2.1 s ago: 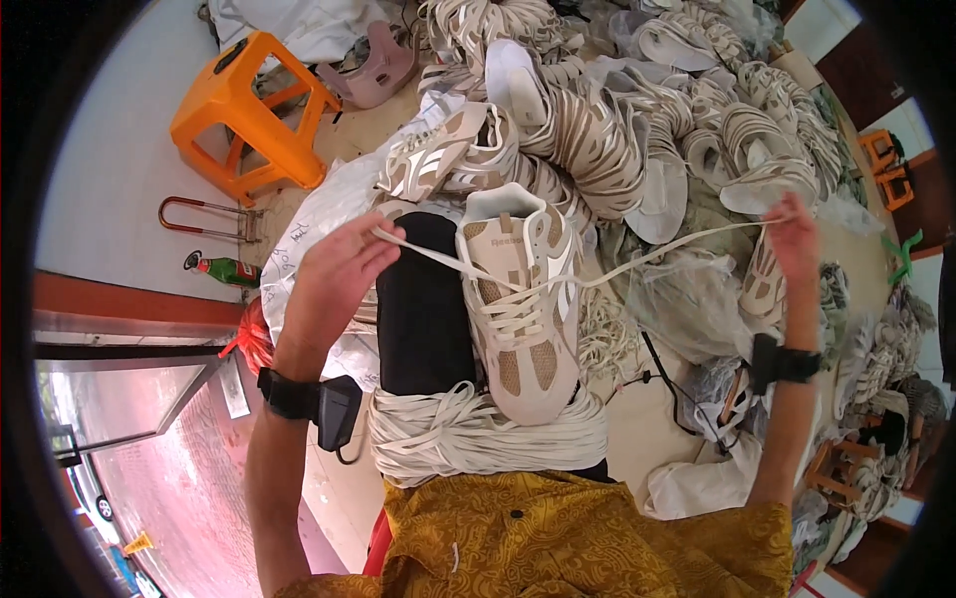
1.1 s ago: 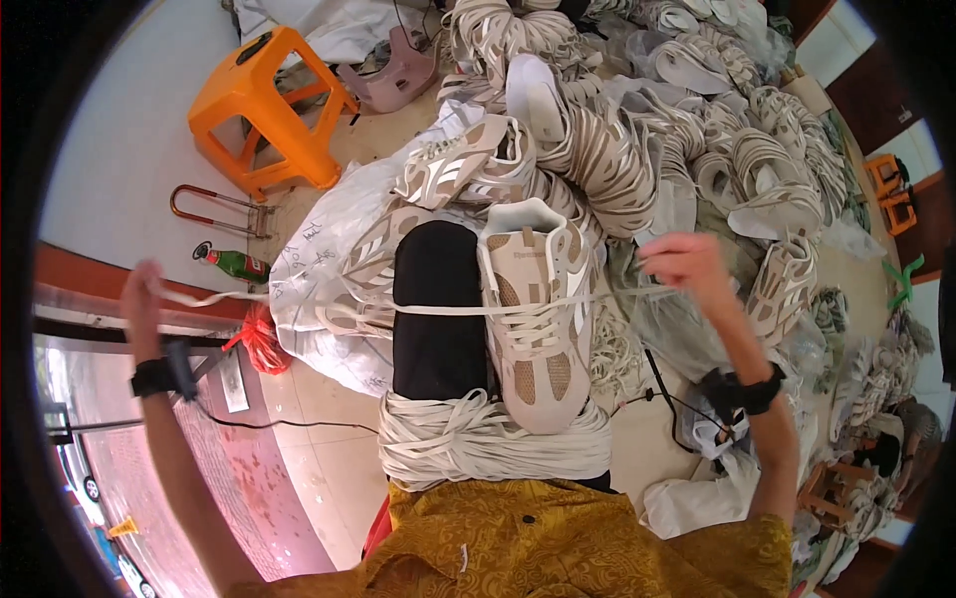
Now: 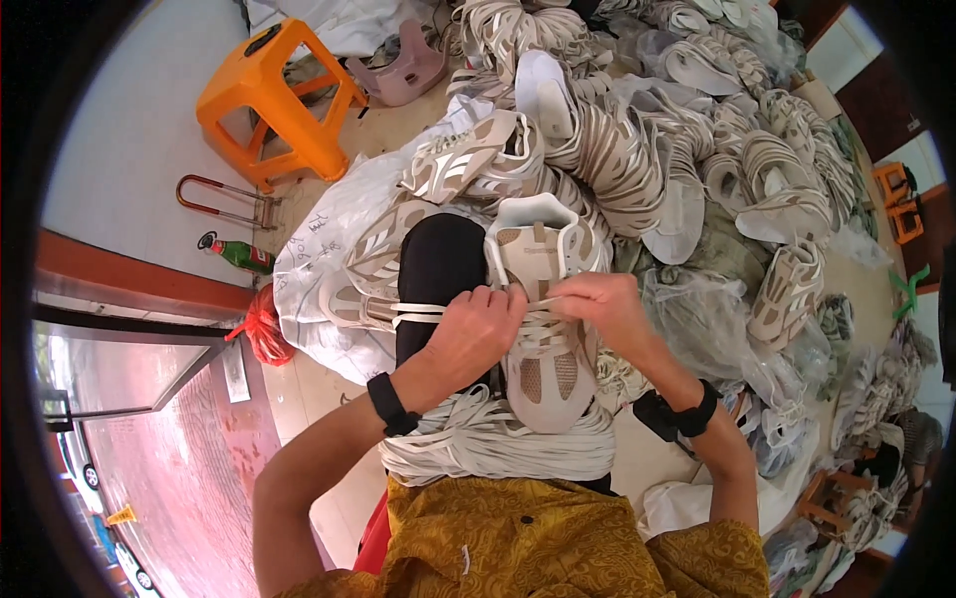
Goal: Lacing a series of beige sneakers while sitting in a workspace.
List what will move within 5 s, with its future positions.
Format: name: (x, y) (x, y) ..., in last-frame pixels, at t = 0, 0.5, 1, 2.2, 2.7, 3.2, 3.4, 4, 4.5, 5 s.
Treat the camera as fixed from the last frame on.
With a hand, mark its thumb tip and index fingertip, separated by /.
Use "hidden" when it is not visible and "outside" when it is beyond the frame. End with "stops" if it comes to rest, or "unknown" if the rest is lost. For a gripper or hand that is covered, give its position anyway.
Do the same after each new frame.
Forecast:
flat cream shoelace: (536, 318) (535, 316) (545, 318) (552, 309) (542, 297) (536, 301) stops
left hand: (502, 318)/(503, 309) (501, 315)/(494, 319) (548, 285)/(551, 280) (385, 189)/(419, 191) (175, 262)/(181, 252) (489, 310)/(496, 297) (509, 314)/(511, 305) (504, 308)/(507, 301) (484, 303)/(490, 290) (480, 285)/(477, 273)
right hand: (560, 310)/(559, 303) (579, 303)/(580, 298) (574, 301)/(580, 304) (637, 260)/(621, 256) (846, 244)/(840, 234) (611, 276)/(600, 254) (568, 292)/(557, 278) (551, 288)/(542, 272) (591, 263)/(583, 252) (577, 297)/(574, 291)

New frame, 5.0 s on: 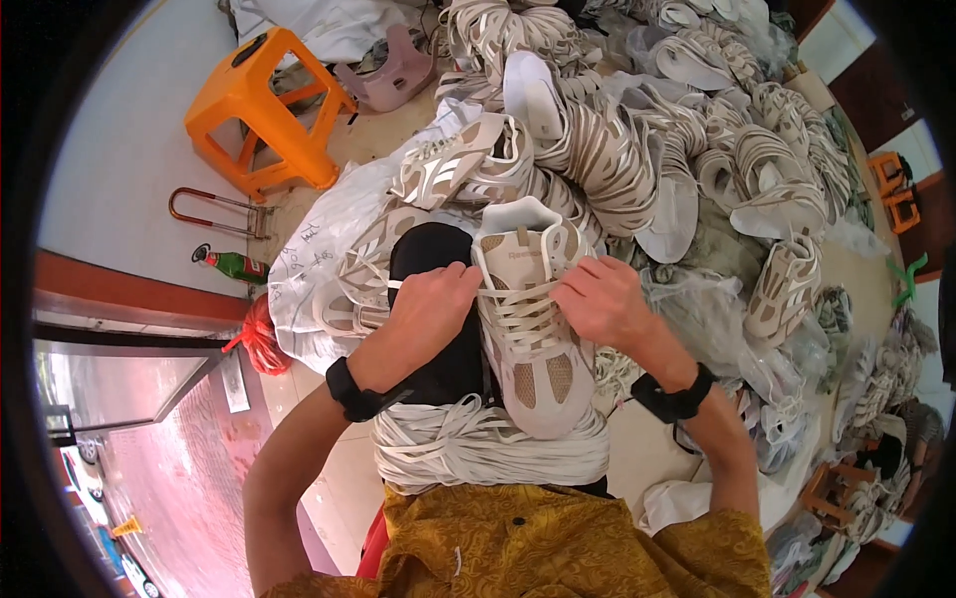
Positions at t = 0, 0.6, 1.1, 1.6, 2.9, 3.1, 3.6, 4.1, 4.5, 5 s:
left hand: (470, 293)/(467, 282) (423, 271)/(433, 265) (419, 278)/(425, 271) (414, 283)/(417, 276) (518, 243)/(528, 253) (478, 205)/(509, 218) (213, 197)/(217, 193) (161, 243)/(164, 243) (141, 220)/(152, 206) (500, 287)/(511, 281)
right hand: (568, 304)/(564, 297) (566, 296)/(567, 288) (550, 301)/(553, 299) (596, 293)/(598, 282) (559, 268)/(561, 248) (498, 286)/(492, 238) (832, 214)/(814, 183) (847, 290)/(837, 280) (636, 283)/(625, 247) (554, 300)/(554, 292)

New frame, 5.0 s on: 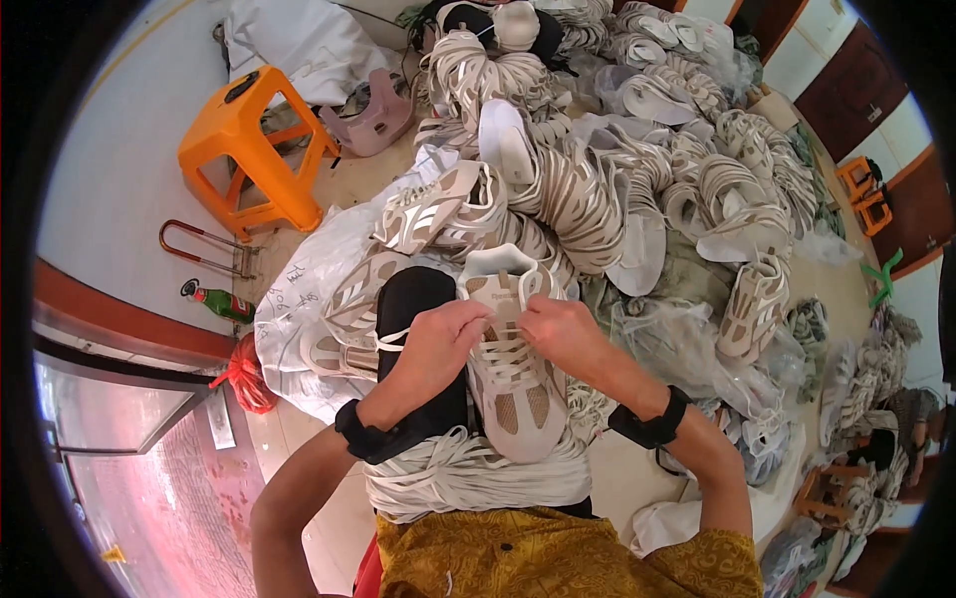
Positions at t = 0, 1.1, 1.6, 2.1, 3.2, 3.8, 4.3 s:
left hand: (480, 324)/(489, 318) (493, 323)/(496, 317) (488, 331)/(491, 326) (488, 335)/(494, 329) (496, 333)/(504, 318) (497, 340)/(509, 315) (496, 343)/(509, 321)
right hand: (530, 335)/(530, 327) (534, 337)/(538, 331) (525, 343)/(528, 334) (523, 338)/(525, 333) (522, 341)/(523, 337) (527, 342)/(532, 333) (526, 325)/(520, 305)

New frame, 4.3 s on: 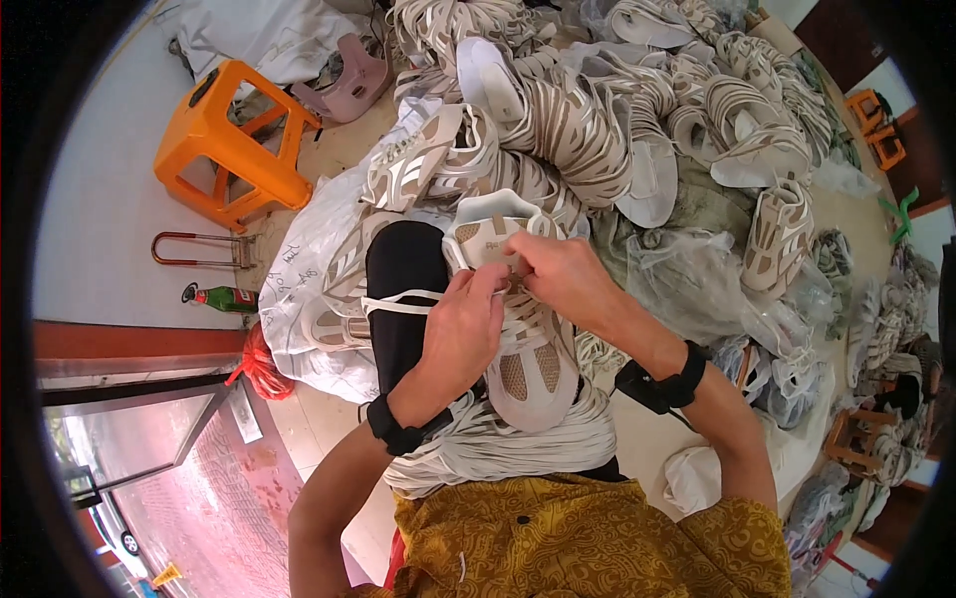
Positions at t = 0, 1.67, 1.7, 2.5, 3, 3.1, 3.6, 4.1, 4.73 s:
flat cream shoelace: (517, 314) (514, 314) (515, 314) (515, 317) (515, 314) (514, 312) (509, 300) stops
left hand: (493, 297)/(505, 271) (491, 276)/(503, 259) (489, 277)/(502, 260) (494, 285)/(503, 270) (489, 281)/(489, 282) (486, 282)/(488, 283) (374, 272)/(374, 269) (122, 369)/(117, 365) (339, 283)/(338, 260)
right hand: (526, 272)/(516, 251) (528, 277)/(533, 274) (526, 277)/(531, 274) (514, 289)/(519, 282) (530, 280)/(529, 276) (528, 278)/(527, 275) (604, 217)/(609, 216) (813, 167)/(814, 173) (733, 220)/(727, 207)

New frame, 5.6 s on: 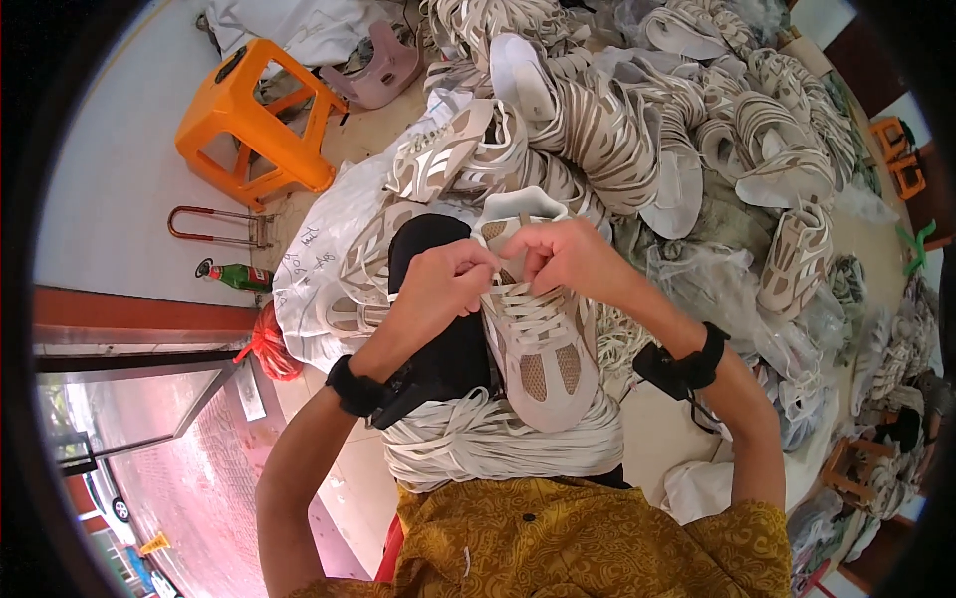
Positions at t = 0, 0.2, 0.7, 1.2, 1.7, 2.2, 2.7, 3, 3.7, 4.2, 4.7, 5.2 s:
left hand: (490, 279)/(494, 275) (513, 298)/(515, 288) (517, 295)/(509, 293) (516, 295)/(514, 289) (521, 294)/(517, 292) (514, 278)/(517, 277) (504, 272)/(507, 271) (507, 278)/(501, 268) (500, 272)/(489, 277) (546, 296)/(550, 289) (541, 293)/(533, 283) (520, 286)/(516, 276)
right hand: (536, 292)/(505, 254) (535, 290)/(502, 255) (569, 277)/(552, 252) (558, 287)/(545, 267) (566, 325)/(566, 312) (573, 243)/(579, 242) (593, 233)/(597, 252) (599, 246)/(603, 256) (592, 259)/(584, 256) (588, 263)/(586, 253) (574, 261)/(565, 242) (566, 298)/(563, 285)

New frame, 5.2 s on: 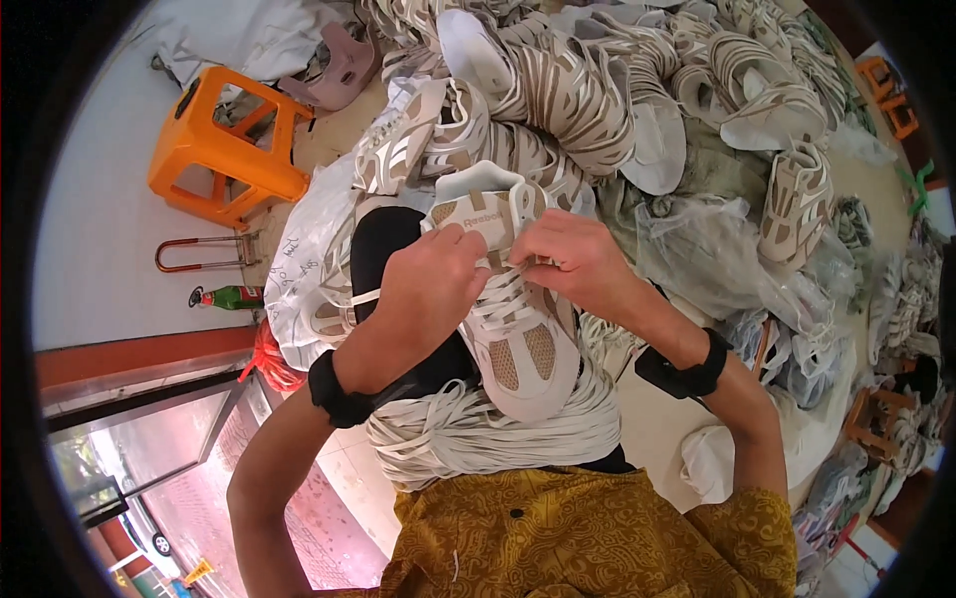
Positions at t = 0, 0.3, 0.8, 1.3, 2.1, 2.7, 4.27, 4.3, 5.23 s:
left hand: (479, 269)/(473, 259) (461, 271)/(463, 260) (478, 262)/(475, 248) (464, 275)/(473, 257) (476, 270)/(477, 255) (469, 265)/(468, 266) (423, 256)/(418, 270) (419, 249)/(414, 261) (317, 266)/(323, 262)
right hand: (531, 275)/(523, 261) (522, 263)/(511, 256) (521, 270)/(516, 263) (522, 253)/(519, 240) (528, 277)/(521, 264) (528, 283)/(523, 277) (528, 243)/(522, 243) (529, 242)/(524, 241) (602, 232)/(593, 231)

